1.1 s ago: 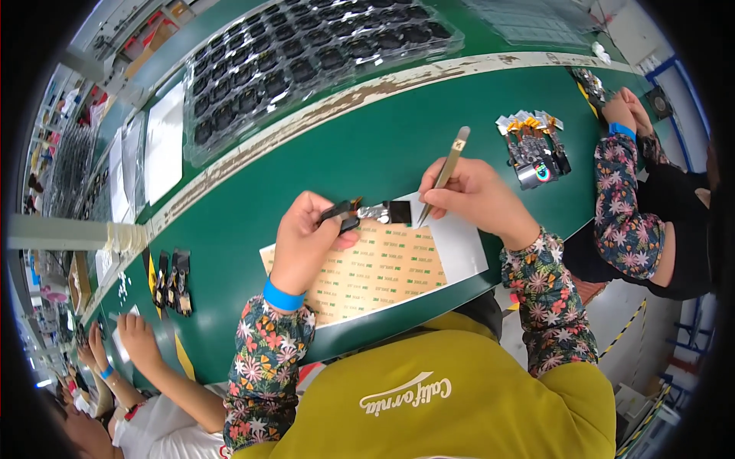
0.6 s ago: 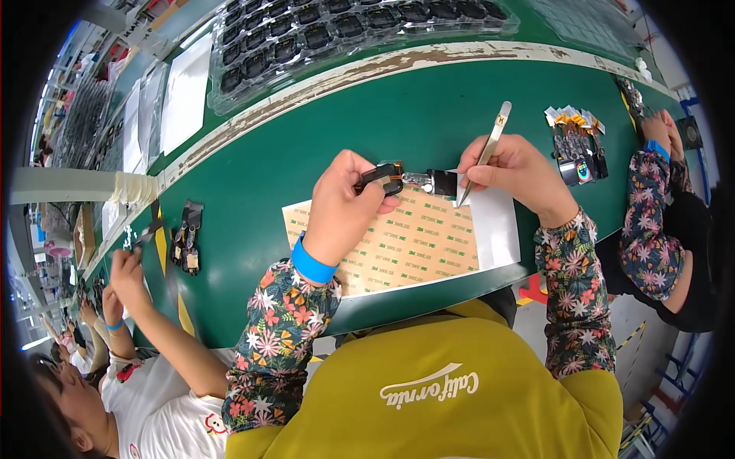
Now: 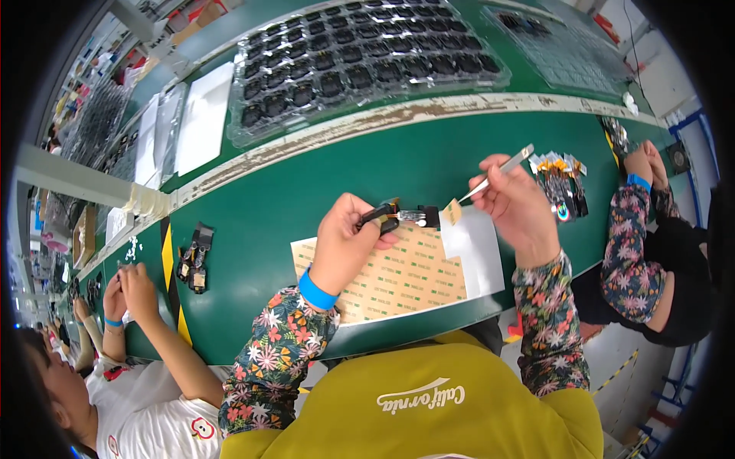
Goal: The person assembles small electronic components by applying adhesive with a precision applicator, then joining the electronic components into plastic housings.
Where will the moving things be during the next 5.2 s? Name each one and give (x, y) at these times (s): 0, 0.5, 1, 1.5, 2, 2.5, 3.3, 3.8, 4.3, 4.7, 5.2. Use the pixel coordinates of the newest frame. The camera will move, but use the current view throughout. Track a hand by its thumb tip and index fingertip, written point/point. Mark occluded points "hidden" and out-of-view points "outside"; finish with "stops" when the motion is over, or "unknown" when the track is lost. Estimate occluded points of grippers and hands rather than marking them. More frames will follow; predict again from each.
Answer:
metal tweezers: (497, 173) (456, 187) (457, 207) (424, 281) (406, 195) (403, 204) (430, 213) (371, 262) (360, 262) (354, 268) (496, 199)
black plastic housing with flex cable and display: (394, 216) (395, 208) (391, 209) (390, 208) (393, 214) (398, 217) (360, 196) (212, 255) (211, 266) stops
small tan adhesive square: (452, 211) (385, 223) (385, 222) (378, 218) (386, 227) (388, 227) hidden hidden (203, 279) stops
left hand: (375, 220)/(374, 214) (381, 222)/(378, 213) (379, 218)/(378, 214) (378, 216)/(373, 211) (385, 224)/(381, 217) (389, 224)/(385, 216) (346, 205)/(337, 199) (203, 268)/(197, 260) (351, 207)/(356, 188) (337, 206)/(342, 196) (342, 208)/(344, 197)
right hand: (495, 166)/(485, 164) (432, 191)/(426, 183) (421, 211)/(418, 201) (408, 243)/(395, 241) (405, 219)/(408, 196) (405, 221)/(411, 207) (405, 217)/(410, 198) (386, 256)/(380, 251) (373, 263)/(367, 249) (368, 264)/(365, 254) (502, 196)/(505, 188)

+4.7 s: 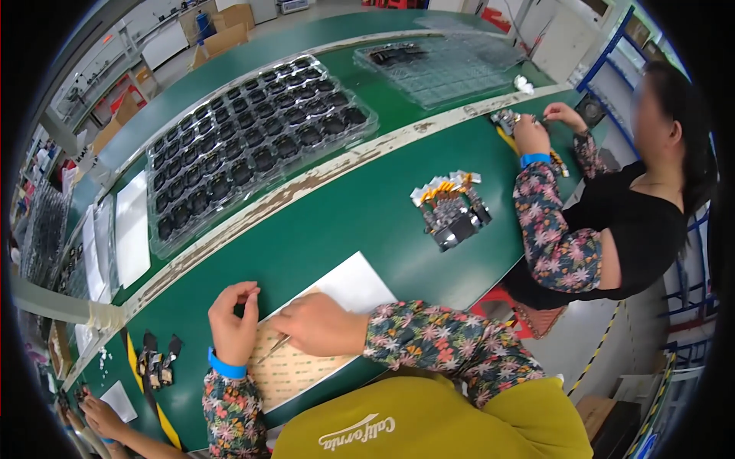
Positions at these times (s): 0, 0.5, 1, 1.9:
metal tweezers: (279, 343) (381, 248) (375, 257) (357, 247)
left hand: (250, 295)/(252, 285) (254, 295)/(253, 285) (255, 290)/(255, 280) (230, 269)/(224, 257)
right hand: (290, 337)/(285, 329) (386, 243)/(385, 235) (373, 246)/(378, 246) (360, 254)/(369, 241)

